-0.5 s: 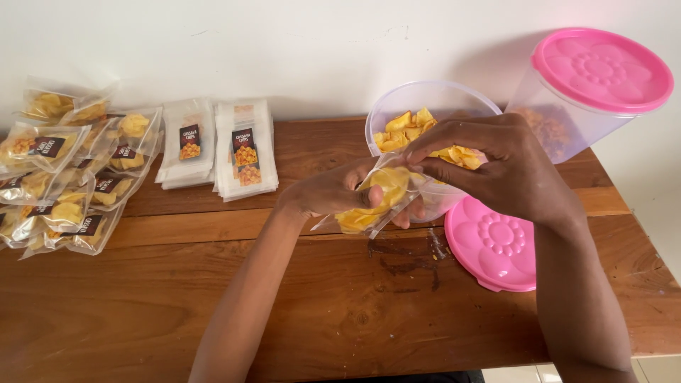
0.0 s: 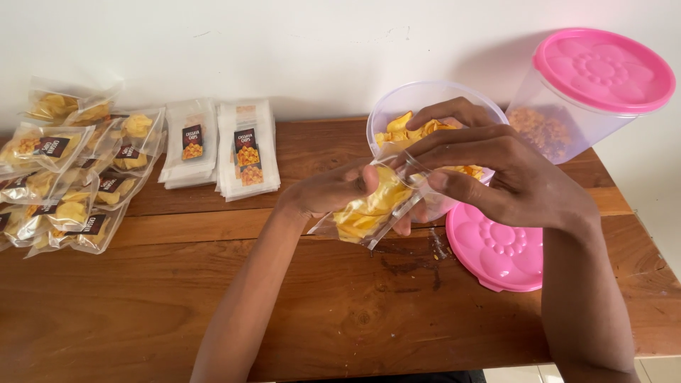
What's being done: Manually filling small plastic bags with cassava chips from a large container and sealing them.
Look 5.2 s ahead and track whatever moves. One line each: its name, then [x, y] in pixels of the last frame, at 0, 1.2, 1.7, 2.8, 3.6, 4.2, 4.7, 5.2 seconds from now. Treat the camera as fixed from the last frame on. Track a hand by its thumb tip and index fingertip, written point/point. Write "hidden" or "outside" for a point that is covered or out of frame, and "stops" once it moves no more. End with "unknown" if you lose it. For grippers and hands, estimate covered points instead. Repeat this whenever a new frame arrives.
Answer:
clear plastic bag of cassava chips: [376, 202] [388, 185] [401, 173] [404, 186] [411, 181] [407, 185] [409, 185] [412, 178]
left hand: [375, 174]/[416, 173] [411, 165]/[431, 161] [415, 140]/[425, 136] [410, 137]/[415, 147] [417, 139]/[418, 133] [413, 138]/[412, 134] [411, 137]/[408, 139] [399, 126]/[405, 136]
right hand: [428, 180]/[400, 169] [426, 167]/[421, 129] [430, 139]/[433, 137] [432, 140]/[431, 151] [430, 136]/[435, 142] [433, 143]/[433, 141] [425, 142]/[427, 141] [429, 134]/[432, 135]

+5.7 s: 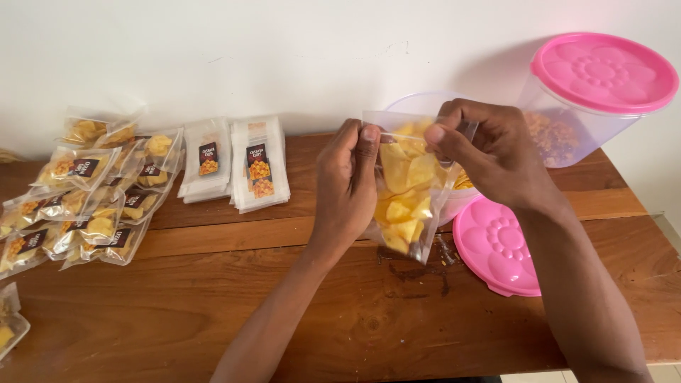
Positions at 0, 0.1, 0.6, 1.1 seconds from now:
clear plastic bag of cassava chips: [408, 183] [400, 196] [392, 178] [385, 180]
left hand: [371, 129]/[381, 155] [368, 132]/[383, 162] [362, 118]/[419, 155] [366, 225]/[384, 164]
right hand: [428, 131]/[439, 156] [506, 117]/[422, 151] [432, 145]/[440, 138] [437, 166]/[458, 182]

